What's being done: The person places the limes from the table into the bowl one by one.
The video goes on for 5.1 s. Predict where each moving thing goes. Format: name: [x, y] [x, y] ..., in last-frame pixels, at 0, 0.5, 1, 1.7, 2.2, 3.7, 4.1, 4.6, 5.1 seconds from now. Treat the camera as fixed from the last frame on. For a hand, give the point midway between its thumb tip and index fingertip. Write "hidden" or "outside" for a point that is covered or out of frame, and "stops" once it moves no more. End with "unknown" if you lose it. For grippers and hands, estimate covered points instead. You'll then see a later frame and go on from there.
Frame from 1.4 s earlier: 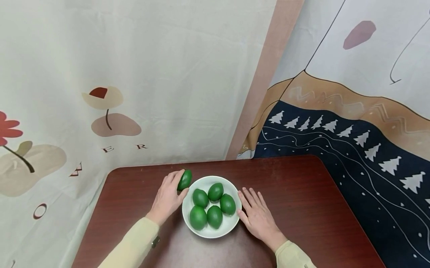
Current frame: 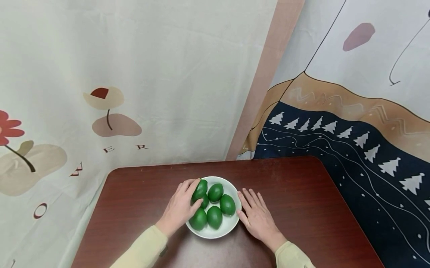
green lime: [200, 190] [205, 194] [209, 199] [213, 206] [216, 211] [224, 222] stops
left hand: [195, 190] [200, 194] [204, 199] [208, 205] [212, 211] [221, 222] stops

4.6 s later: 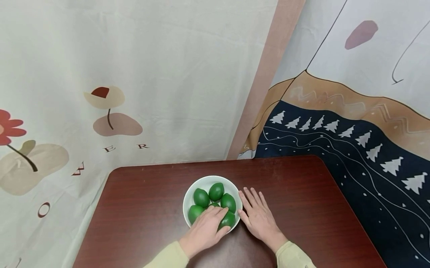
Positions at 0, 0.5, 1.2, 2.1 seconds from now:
left hand: [223, 218] [222, 219] [220, 219] [206, 211]

